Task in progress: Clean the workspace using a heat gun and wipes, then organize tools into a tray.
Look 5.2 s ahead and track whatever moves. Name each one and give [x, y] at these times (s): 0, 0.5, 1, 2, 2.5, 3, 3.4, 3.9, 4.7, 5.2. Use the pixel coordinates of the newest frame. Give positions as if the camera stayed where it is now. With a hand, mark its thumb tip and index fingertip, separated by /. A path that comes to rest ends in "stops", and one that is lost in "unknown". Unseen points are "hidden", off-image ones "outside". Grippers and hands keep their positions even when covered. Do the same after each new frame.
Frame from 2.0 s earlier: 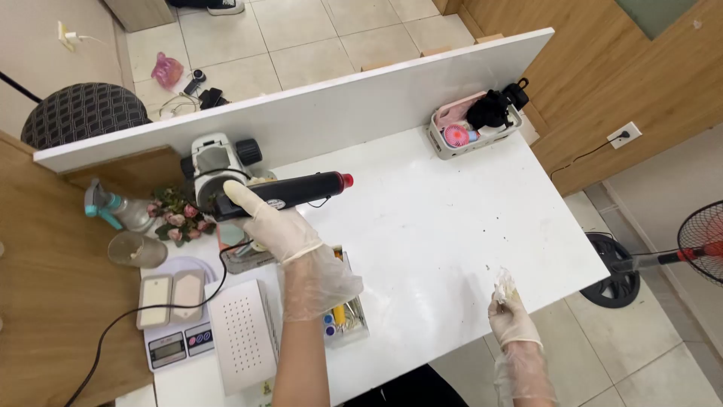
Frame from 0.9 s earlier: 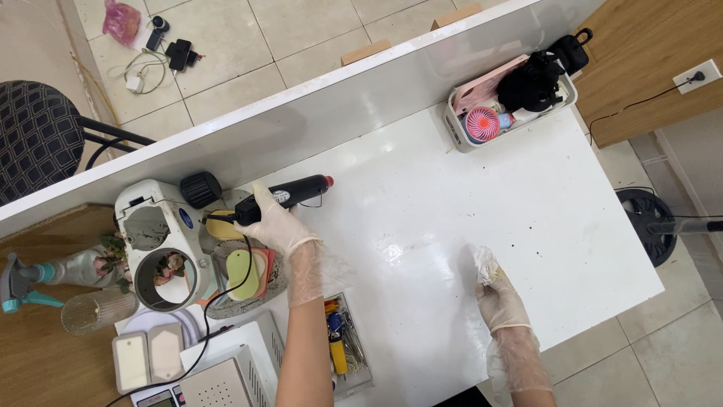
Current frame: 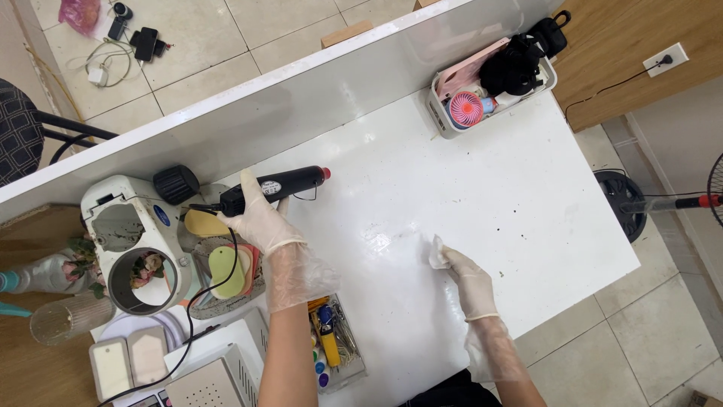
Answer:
black heat gun with red nozzle: [276, 187] [269, 184] [269, 187] [269, 190] [264, 177] [260, 175] [255, 180] [282, 177] [265, 201] [270, 222]
crumpled white wipe: [438, 253] [423, 247] hidden hidden [417, 231] [366, 341] [378, 337] [397, 299] [406, 257] [410, 266]
left hand: [248, 175]/[217, 198] [237, 173]/[211, 194] [236, 179]/[216, 195] [242, 180]/[214, 200] [235, 169]/[209, 194] [219, 187]/[199, 210] [222, 180]/[207, 201] [252, 165]/[232, 185] [252, 183]/[215, 198] [261, 202]/[234, 210]
right hand: [451, 254]/[442, 251] [433, 233]/[425, 229] [435, 133]/[441, 142] [436, 142]/[440, 143] [407, 206]/[401, 207] [350, 315]/[353, 315] [373, 309]/[368, 310] [391, 305]/[391, 293] [412, 268]/[415, 258] [410, 277]/[412, 270]

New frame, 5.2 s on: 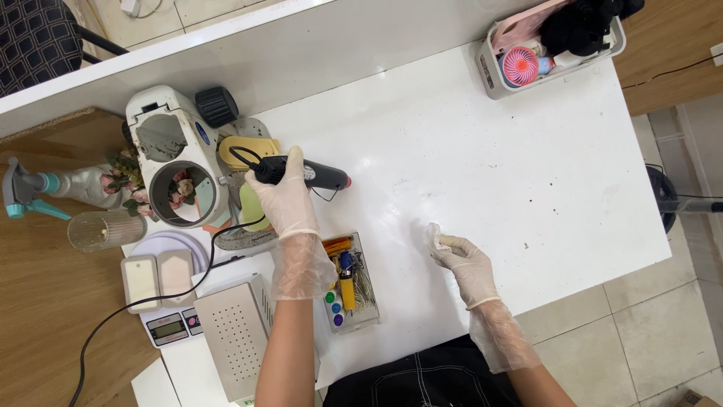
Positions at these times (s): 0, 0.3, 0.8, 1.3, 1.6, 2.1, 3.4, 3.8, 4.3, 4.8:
black heat gun with red nozzle: [303, 173] [306, 177] [309, 168] [308, 171] [306, 189] [311, 181] [331, 180] [342, 181] [351, 185] [359, 179]
crumpled white wipe: [436, 239] [435, 248] [433, 254] [428, 250] [426, 244] [412, 262] [413, 252] [410, 253] [403, 252] [404, 253]
left hand: [297, 151]/[267, 157] [301, 152]/[275, 158] [310, 148]/[277, 151] [313, 151]/[281, 153] [308, 166]/[279, 167] [307, 165]/[283, 164] [327, 173]/[308, 165] [341, 172]/[322, 162] [353, 176]/[334, 165] [363, 171]/[341, 158]
right hand: [435, 249]/[437, 243] [439, 259]/[439, 248] [435, 265]/[433, 253] [433, 265]/[430, 253] [426, 263]/[427, 248] [417, 268]/[415, 263] [421, 259]/[418, 251] [420, 261]/[415, 253] [415, 261]/[409, 253] [419, 268]/[409, 252]

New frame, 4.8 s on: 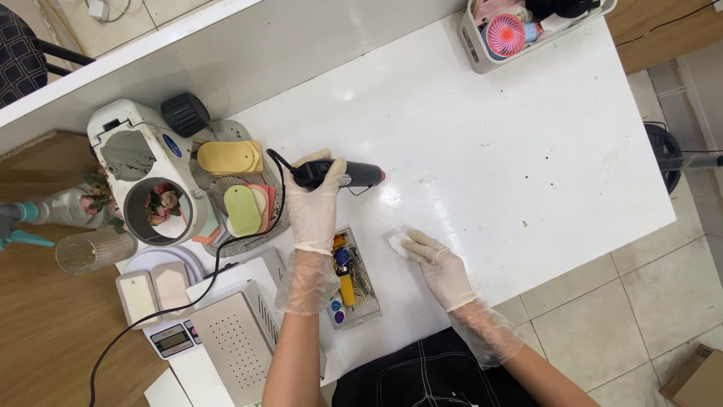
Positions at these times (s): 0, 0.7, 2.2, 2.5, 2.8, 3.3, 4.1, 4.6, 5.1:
black heat gun with red nozzle: [339, 174] [339, 174] [286, 181] [279, 183] [280, 185] [275, 179] [259, 239] [233, 280] [223, 273]
crumpled white wipe: [396, 243] [394, 248] [325, 86] [325, 79] [325, 73] [333, 95] [393, 256] hidden hidden
clear tray of paints and small tools: [351, 280] [351, 280] [351, 280] [351, 280] [351, 280] [351, 280] [351, 280] [348, 252] [296, 134]
left hand: [342, 165]/[319, 154] [337, 167]/[317, 157] [273, 194]/[241, 188] [267, 197]/[239, 194] [269, 199]/[240, 200] [266, 193]/[234, 198] [251, 257]/[220, 250] [212, 305]/[183, 299] [184, 308]/[169, 298]
right hand: [413, 258]/[401, 242] [424, 270]/[395, 244] [359, 102]/[325, 83] [381, 180]/[358, 183] [358, 93]/[325, 75] [365, 111]/[331, 101] [389, 254]/[394, 250] [367, 249]/[373, 254] [331, 139]/[339, 144]

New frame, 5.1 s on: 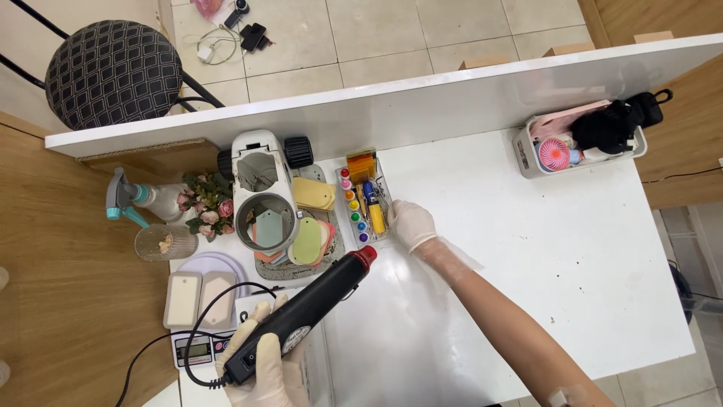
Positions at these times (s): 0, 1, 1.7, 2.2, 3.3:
black heat gun with red nozzle: [305, 311] [355, 281] [388, 162] [382, 164] [397, 172]
crumpled white wipe: hidden hidden [561, 347] [548, 294] [520, 234]
clear tray of paints and small tools: [365, 201] [359, 169] stops
left hand: [269, 336]/[252, 324] [343, 288]/[324, 279] [375, 153]/[331, 161] [366, 157]/[329, 188] [383, 176]/[358, 201]
right hand: [391, 211]/[396, 217] [472, 284]/[471, 269] [549, 340]/[548, 329] [545, 293]/[537, 286] [521, 238]/[526, 234]

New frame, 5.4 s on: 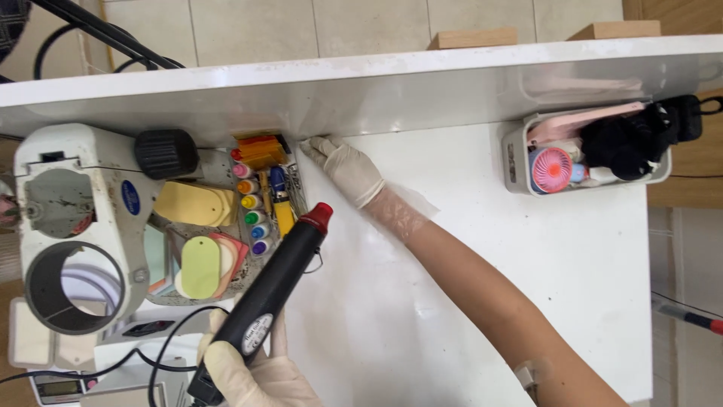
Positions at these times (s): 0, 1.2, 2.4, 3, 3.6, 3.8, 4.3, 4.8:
black heat gun with red nozzle: [269, 294] [310, 265] [336, 204] [349, 184] [353, 186] [353, 187] [354, 190] [360, 192]
crumpled white wipe: [311, 147] [512, 304] [550, 340] [537, 335] [526, 328] stops
left hand: [204, 353]/[217, 319] [272, 281]/[246, 277] [308, 200]/[265, 203] [327, 179]/[280, 188] [336, 175]/[295, 175] [338, 176]/[293, 178] [340, 176]/[290, 183] [350, 177]/[302, 179]
right hand: [330, 159]/[304, 137] [512, 314]/[504, 298] [566, 345]/[556, 322] [548, 346]/[536, 327] [539, 335]/[528, 319] stops

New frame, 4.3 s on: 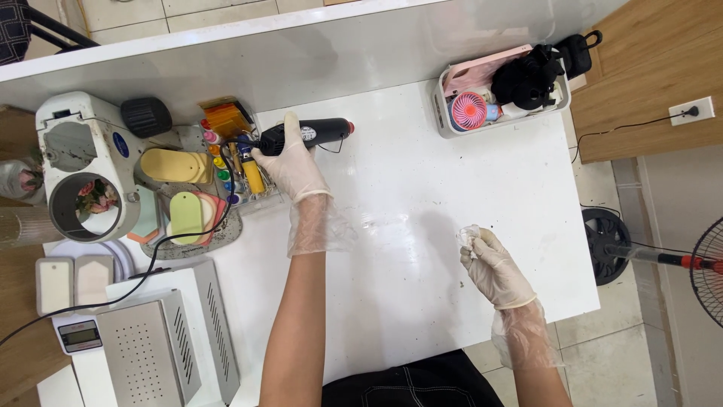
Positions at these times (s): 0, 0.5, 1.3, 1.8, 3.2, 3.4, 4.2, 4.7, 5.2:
black heat gun with red nozzle: [306, 133] [309, 132] [305, 119] [311, 107] [283, 134] [284, 135] [287, 134] [292, 125] [290, 153]
crumpled white wipe: [468, 236] [467, 237] [465, 234] [462, 229] [458, 230] [457, 230] [456, 233] [454, 232] [443, 218]
left hand: [289, 117]/[256, 136] [294, 114]/[264, 128] [289, 104]/[255, 123] [296, 91]/[270, 101] [267, 114]/[230, 126] [272, 117]/[231, 128] [274, 113]/[233, 127] [280, 102]/[237, 118] [282, 142]/[251, 144]
right hand: [477, 240]/[471, 231] [476, 242]/[468, 232] [475, 237]/[468, 226] [470, 231]/[464, 221] [468, 233]/[461, 223] [467, 233]/[460, 223] [465, 235]/[458, 225] [463, 231]/[456, 220] [445, 219]/[444, 211]

